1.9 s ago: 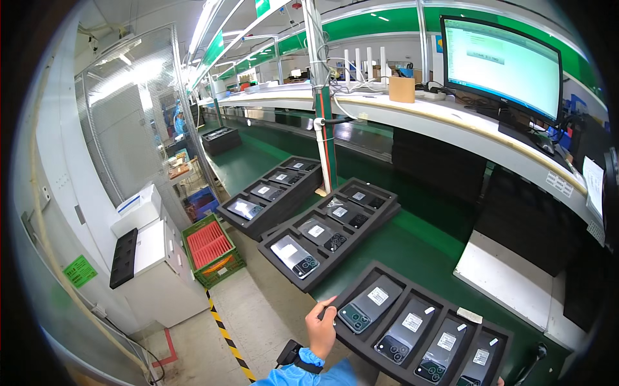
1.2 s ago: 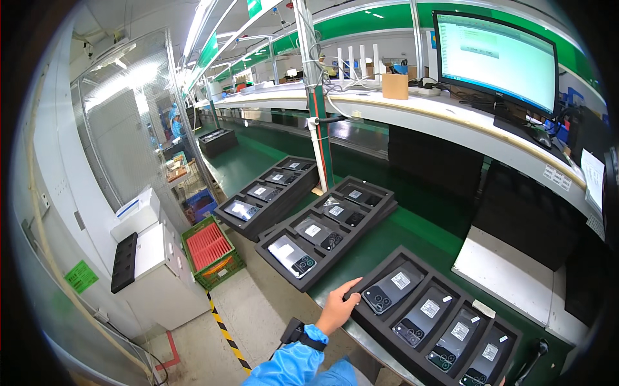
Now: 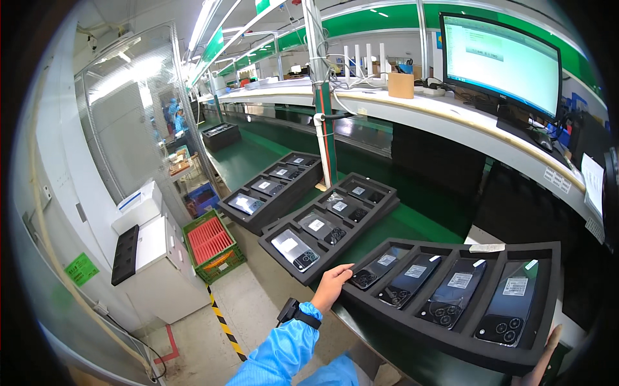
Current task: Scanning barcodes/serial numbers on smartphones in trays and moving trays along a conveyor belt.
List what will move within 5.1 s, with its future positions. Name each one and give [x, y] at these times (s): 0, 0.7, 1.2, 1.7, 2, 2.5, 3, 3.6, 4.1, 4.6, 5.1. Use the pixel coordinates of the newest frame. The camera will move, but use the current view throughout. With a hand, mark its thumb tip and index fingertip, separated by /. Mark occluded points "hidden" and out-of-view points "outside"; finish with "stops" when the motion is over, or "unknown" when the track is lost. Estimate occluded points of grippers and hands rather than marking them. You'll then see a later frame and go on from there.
black foam tray: [440, 295] [437, 317] stops
black barcode scanner: [534, 353] [534, 353] [534, 360] [513, 359] [511, 362] [503, 351] [504, 351] [504, 358] [508, 359] [528, 358] [528, 357]
smartphone with sticker: [511, 302] [511, 302] [511, 302] [511, 302] [511, 302] [511, 302] [511, 302] [511, 302] [511, 302] [483, 351] [481, 352]
left hand: [351, 272]/[356, 266] [464, 266]/[466, 258] [500, 330]/[504, 328] [500, 327]/[502, 325] [500, 332]/[502, 329] [503, 333]/[502, 331] [500, 338]/[499, 336] [496, 337]/[498, 332] [500, 335]/[500, 329] [506, 331]/[504, 323] [504, 330]/[502, 322]
right hand: [557, 329]/[541, 315] [528, 361]/[535, 356] [520, 368]/[528, 365] [500, 376]/[492, 372] [496, 379]/[491, 371] [491, 375]/[481, 383] [495, 371]/[491, 371] [480, 380]/[478, 382] [481, 381]/[480, 378] [513, 374]/[519, 370] [517, 364]/[522, 368]

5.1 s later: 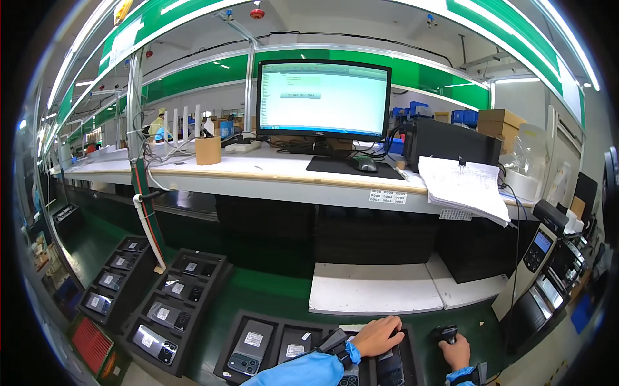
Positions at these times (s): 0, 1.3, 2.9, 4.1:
white printed label: hidden hidden [560, 273] [406, 372]
left hand: [401, 335]/[394, 330] [401, 337]/[398, 331] [405, 334]/[397, 327] [364, 340]/[366, 327]
right hand: [442, 344]/[451, 342] [444, 344]/[452, 341] [550, 282]/[549, 287] [444, 346]/[458, 328]

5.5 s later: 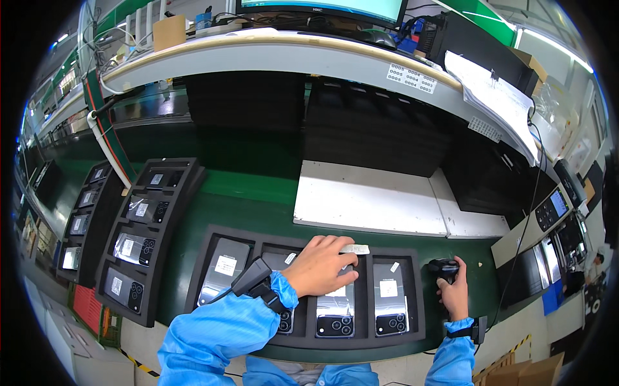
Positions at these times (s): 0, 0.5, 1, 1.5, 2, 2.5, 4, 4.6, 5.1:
smartphone with sticker: [336, 303] [331, 300] [330, 300] [329, 299] [329, 299] [326, 300] [299, 285] [332, 293] [356, 277]
white printed label: hidden hidden hidden hidden hidden [555, 249] [509, 262] [355, 318] [355, 318]
left hand: [353, 275]/[354, 264] [352, 266]/[345, 254] [351, 266]/[353, 247] [351, 265]/[352, 256] [352, 266]/[350, 260] [351, 266]/[350, 259] [336, 259]/[339, 248] [352, 264]/[347, 255] [320, 250]/[321, 225]
right hand: [441, 283]/[454, 258] [440, 279]/[455, 256] [440, 279]/[455, 257] [440, 279]/[455, 257] [440, 278]/[455, 256] [440, 278]/[454, 258] [491, 266]/[484, 268] [405, 303]/[411, 290] [440, 278]/[450, 264]

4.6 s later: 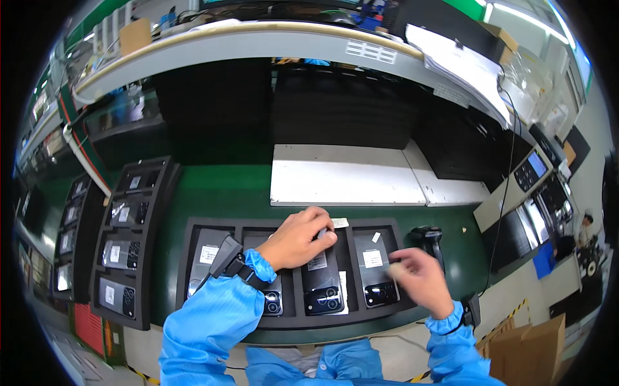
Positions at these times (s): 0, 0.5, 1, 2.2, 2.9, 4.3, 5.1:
black foam tray: [296, 273] [296, 273] [297, 266] [340, 255] [346, 255] stops
black barcode scanner: [429, 245] [433, 231] [302, 285] [442, 239] [444, 240] [449, 244] [449, 244]
smartphone with sticker: [320, 275] [370, 250] stops
left hand: [332, 239]/[327, 232] [299, 228]/[296, 204] [188, 297]/[179, 273] [254, 317]/[232, 280] [325, 237]/[322, 225] [327, 236]/[324, 222] [329, 236]/[326, 221]
right hand: [392, 274]/[396, 260] [424, 246]/[433, 232] [296, 307]/[296, 299] [437, 246]/[444, 243] [437, 246]/[445, 245] [307, 281]/[290, 243] [282, 293]/[255, 280]

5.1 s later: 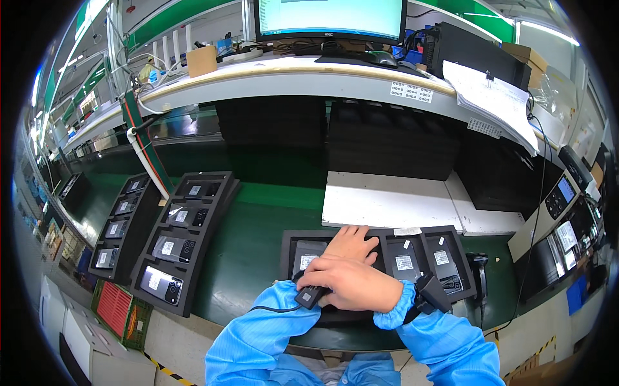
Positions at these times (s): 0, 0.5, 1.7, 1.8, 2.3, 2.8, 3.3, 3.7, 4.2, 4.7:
black barcode scanner: [480, 272] [480, 272] [480, 272] [480, 272] [480, 272] [477, 255] [335, 286] [343, 284] [490, 273] [480, 270]
white printed label: [567, 234] [567, 234] [411, 265] [382, 279] [378, 284] stops
left hand: [371, 257]/[370, 243] [370, 255]/[366, 245] [363, 241]/[358, 236] [363, 241]/[358, 236] [370, 253]/[366, 244] [323, 240]/[321, 237] [318, 230]/[318, 229] [320, 234]/[318, 232] [328, 259]/[324, 230] [322, 258]/[321, 229]
right hand: [323, 300]/[301, 285] [412, 257]/[418, 230] [413, 285]/[407, 294] [383, 301]/[385, 311] [482, 272]/[498, 263] [472, 257]/[462, 252] [328, 301]/[328, 297] [336, 301]/[334, 292] [479, 288]/[483, 278] [475, 278]/[480, 274]

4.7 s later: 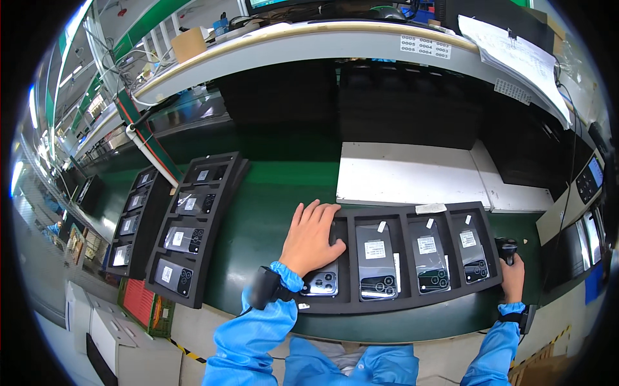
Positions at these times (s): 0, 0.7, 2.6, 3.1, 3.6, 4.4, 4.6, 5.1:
smartphone with sticker: [323, 264] [310, 260] [313, 262] [317, 260] [318, 262] [310, 255] [317, 261] [311, 265]
white printed label: hidden hidden hidden hidden [503, 218] [327, 283] stops
left hand: [337, 240]/[335, 208] [320, 225]/[321, 214] [323, 226]/[326, 214] [332, 220]/[330, 209] [329, 222]/[330, 210] [315, 222]/[318, 205] [326, 228]/[321, 198] [321, 233]/[324, 204]
right hand: [501, 261]/[506, 256] [502, 259]/[506, 255] [536, 250]/[550, 237] unknown

